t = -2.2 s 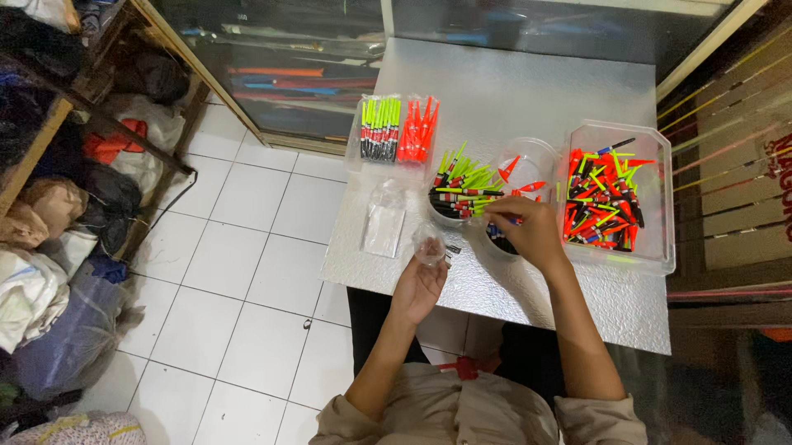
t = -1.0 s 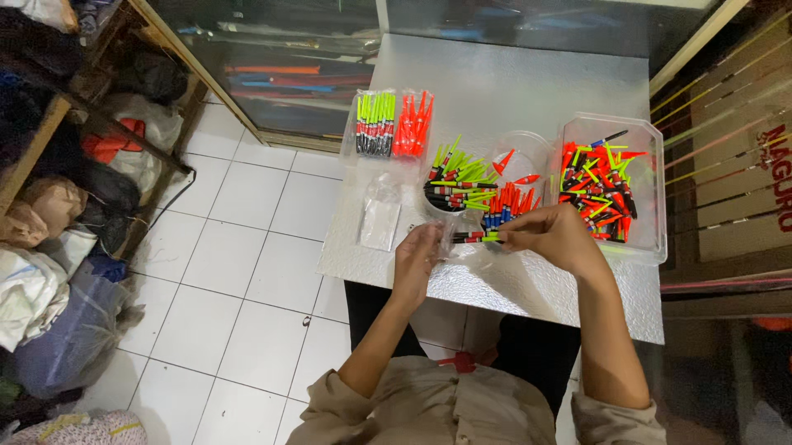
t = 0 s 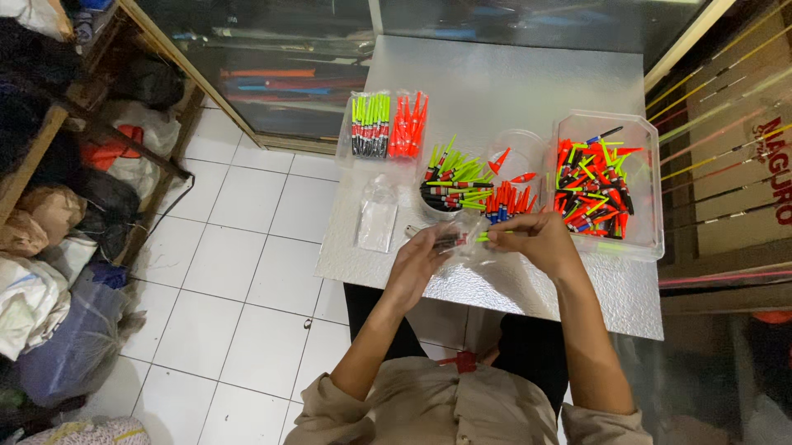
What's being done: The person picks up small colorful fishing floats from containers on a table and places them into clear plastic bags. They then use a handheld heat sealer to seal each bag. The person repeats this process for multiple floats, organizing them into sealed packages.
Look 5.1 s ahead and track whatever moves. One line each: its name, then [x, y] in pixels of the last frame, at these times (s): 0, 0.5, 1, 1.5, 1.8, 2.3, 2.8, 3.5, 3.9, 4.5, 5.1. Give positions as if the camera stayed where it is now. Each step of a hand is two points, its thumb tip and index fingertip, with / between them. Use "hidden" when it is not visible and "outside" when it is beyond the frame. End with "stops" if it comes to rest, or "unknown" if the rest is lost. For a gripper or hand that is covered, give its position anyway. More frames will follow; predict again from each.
small clear plastic bag: [450, 240] [446, 244] [442, 245] [450, 252] [434, 248] [421, 240] [423, 240] [427, 252] [436, 255] stops
bunch of green-tipped fishing floats: [459, 240] [453, 249] [448, 250] [455, 255] [439, 248] [422, 243] [427, 243] [425, 254] [436, 259] [447, 259] [446, 263]
bunch of green-tipped fishing floats: hidden hidden hidden hidden [451, 203] [450, 204] [448, 207] [472, 241] [461, 246] [452, 248] [446, 249]
left hand: [432, 235]/[446, 224] [429, 236]/[438, 230] [424, 234]/[430, 231] [437, 258]/[442, 248] [425, 251]/[431, 246] [405, 249]/[413, 244] [409, 249]/[413, 244] [412, 243]/[423, 237] [428, 249]/[435, 245] [433, 247]/[442, 240] [435, 250]/[437, 243]
right hand: [489, 240]/[490, 226] [476, 254]/[475, 238] [472, 249]/[468, 235] [471, 251]/[473, 235] [479, 220]/[480, 204] [479, 213]/[477, 207] [476, 219]/[470, 211] [518, 243]/[512, 235] [505, 245]/[497, 236] [480, 242]/[475, 230] [466, 248]/[471, 225]

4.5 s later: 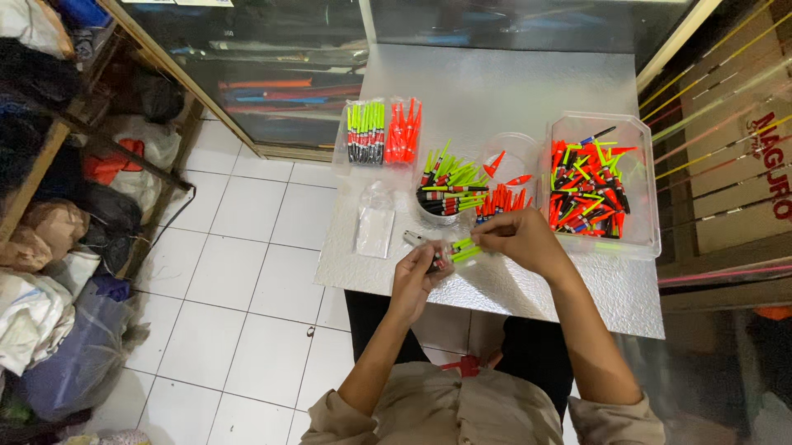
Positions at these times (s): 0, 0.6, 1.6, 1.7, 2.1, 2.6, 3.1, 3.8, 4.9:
small clear plastic bag: [442, 258] [440, 261] [419, 263] [418, 263] [418, 259] [436, 263] [449, 262] stops
bunch of green-tipped fishing floats: [449, 251] [444, 252] [417, 257] [417, 257] hidden hidden hidden hidden hidden
bunch of green-tipped fishing floats: hidden hidden [450, 203] [450, 203] [453, 205] [487, 241] [475, 245] [482, 235] [453, 246]
left hand: [431, 250]/[440, 243] [433, 254]/[435, 246] [407, 256]/[415, 255] [408, 254]/[416, 252] [401, 248]/[417, 246] [418, 249]/[433, 244] [438, 253]/[446, 249] [452, 256]/[453, 247] [442, 247]/[443, 240]
right hand: [477, 245]/[471, 232] [463, 251]/[467, 228] [479, 204]/[482, 196] [479, 203]/[482, 196] [477, 210]/[481, 197] [525, 239]/[536, 225] [510, 237]/[518, 226] [517, 224]/[522, 218] [476, 240]/[475, 237]

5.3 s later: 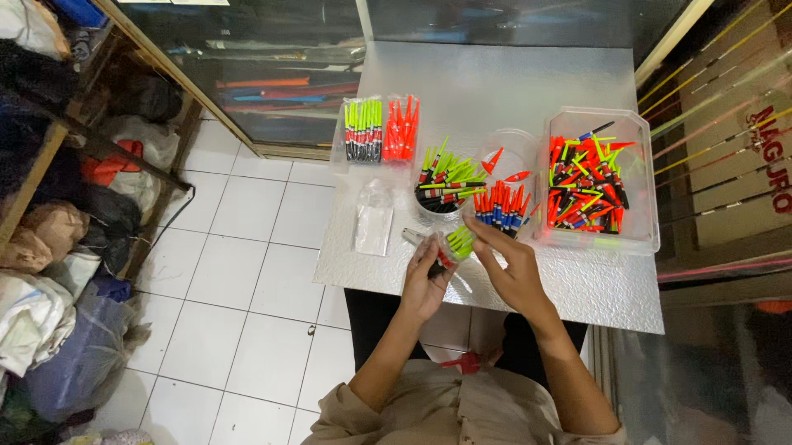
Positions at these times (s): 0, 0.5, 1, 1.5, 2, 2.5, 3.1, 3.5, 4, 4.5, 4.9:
small clear plastic bag: [445, 253] [446, 256] [453, 261] [449, 261] [420, 266] [421, 262] [427, 254] [418, 256] [413, 257] stops
left hand: [434, 244]/[438, 239] [439, 250]/[436, 243] [447, 260]/[446, 246] [436, 254]/[441, 244] [399, 255]/[417, 247] [403, 246]/[420, 240] [411, 238]/[426, 232] [402, 244]/[414, 237] [396, 247]/[407, 241] stops
right hand: [475, 243]/[465, 222] [469, 252]/[475, 215] [474, 248]/[475, 224] [480, 245]/[479, 231] [494, 201]/[490, 187] [480, 175]/[481, 168] [480, 183]/[475, 172] [481, 187]/[481, 182] [472, 208]/[470, 202] [466, 147]/[462, 141] [427, 179]/[423, 180]

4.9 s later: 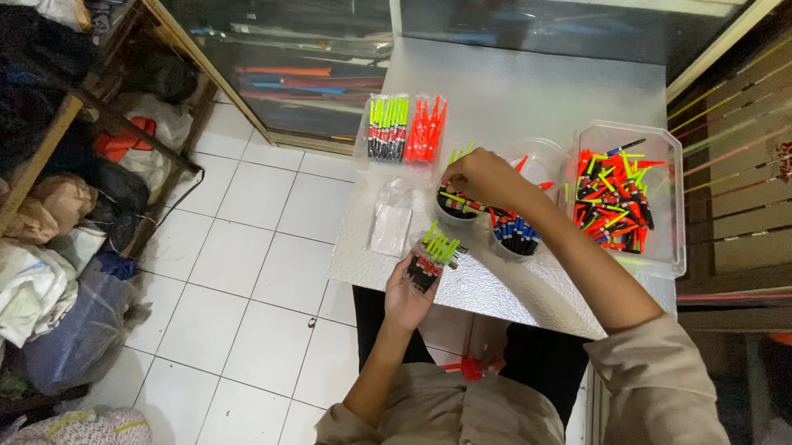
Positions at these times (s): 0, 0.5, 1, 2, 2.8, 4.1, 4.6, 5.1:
small clear plastic bag: [426, 265] [427, 265] [433, 264] [433, 266] [432, 264] [448, 262] [460, 276] [446, 264]
single green-tipped fishing float: hidden hidden hidden [461, 197] [464, 193] [437, 235] [469, 247] [501, 222]
left hand: [410, 253]/[425, 247] [412, 253]/[426, 247] [418, 250]/[431, 244] [418, 253]/[431, 249] [419, 251]/[431, 247] [445, 248]/[440, 244] [466, 267]/[459, 254] [435, 241]/[439, 245]
right hand: [454, 185]/[449, 185] [447, 196]/[441, 188] [448, 199]/[440, 197] [471, 205]/[467, 202] [468, 194]/[461, 179] [455, 204]/[461, 190] [455, 231]/[453, 209] [515, 197]/[531, 191]

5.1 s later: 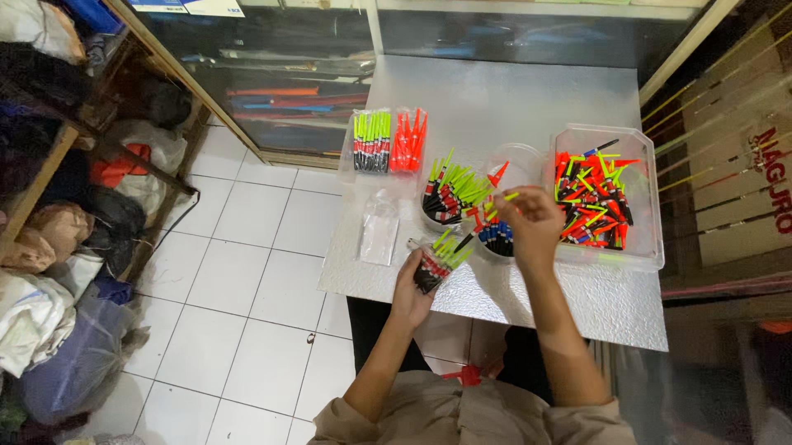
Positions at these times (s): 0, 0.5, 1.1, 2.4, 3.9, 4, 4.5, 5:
small clear plastic bag: [433, 268] [445, 270] [445, 267] [453, 277] [444, 273] [437, 274] [413, 274] [414, 269]
single green-tipped fishing float: [481, 224] [485, 227] [473, 240] [444, 255] [426, 256] [418, 258] [406, 254] [403, 251]
bunch of green-tipped fishing floats: hidden hidden hidden hidden hidden hidden [454, 214] [482, 210]
left hand: [421, 246]/[426, 250] [435, 255]/[433, 252] [438, 254]/[435, 247] [452, 256]/[454, 248] [434, 259]/[441, 256] [424, 259]/[432, 259] [388, 256]/[410, 253] [396, 251]/[414, 247]
right hand: [493, 199]/[509, 192] [512, 219]/[530, 226] [490, 239]/[508, 237] [479, 244]/[472, 230] [456, 244]/[451, 231] [464, 236]/[458, 221] [483, 213]/[482, 207] [525, 203]/[529, 192]

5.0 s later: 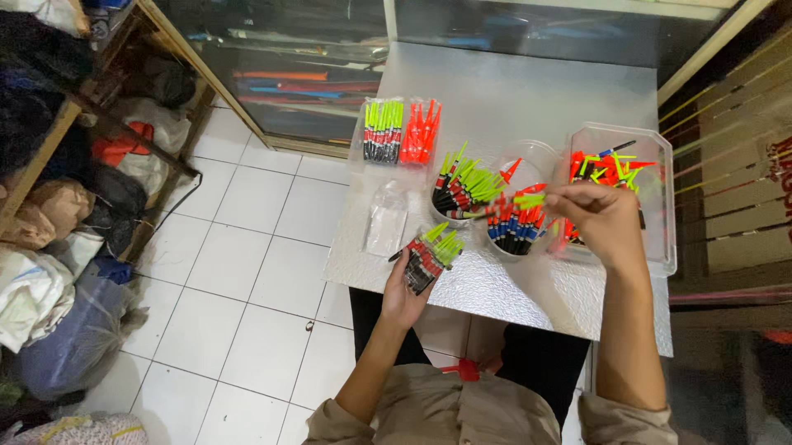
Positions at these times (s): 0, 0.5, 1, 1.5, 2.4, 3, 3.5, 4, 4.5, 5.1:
small clear plastic bag: [423, 265] [444, 271] [449, 272] [450, 269] [455, 272] [418, 272] [418, 273] [420, 273] stops
single green-tipped fishing float: [413, 246] [430, 246] [437, 246] [441, 242] [442, 245] [404, 250] [403, 250] [405, 249] [411, 249] [412, 250]
bunch of green-tipped fishing floats: [497, 208] [491, 236] [474, 248] [466, 256] [461, 263] hidden hidden hidden hidden hidden
left hand: [406, 245]/[424, 242] [444, 253]/[441, 248] [446, 255]/[444, 252] [440, 243]/[449, 245] [452, 249]/[453, 246] [417, 257]/[413, 253] [415, 259]/[412, 251] [417, 260]/[416, 251] [421, 260]/[420, 252] [424, 262]/[422, 252]
right hand: [542, 202]/[547, 192] [531, 231]/[531, 220] [515, 237]/[511, 227] [504, 239]/[499, 230] [488, 260]/[485, 258] [487, 182]/[482, 171] [486, 186]/[481, 179] [478, 189]/[470, 179] [486, 197]/[481, 191] [498, 198]/[495, 191]

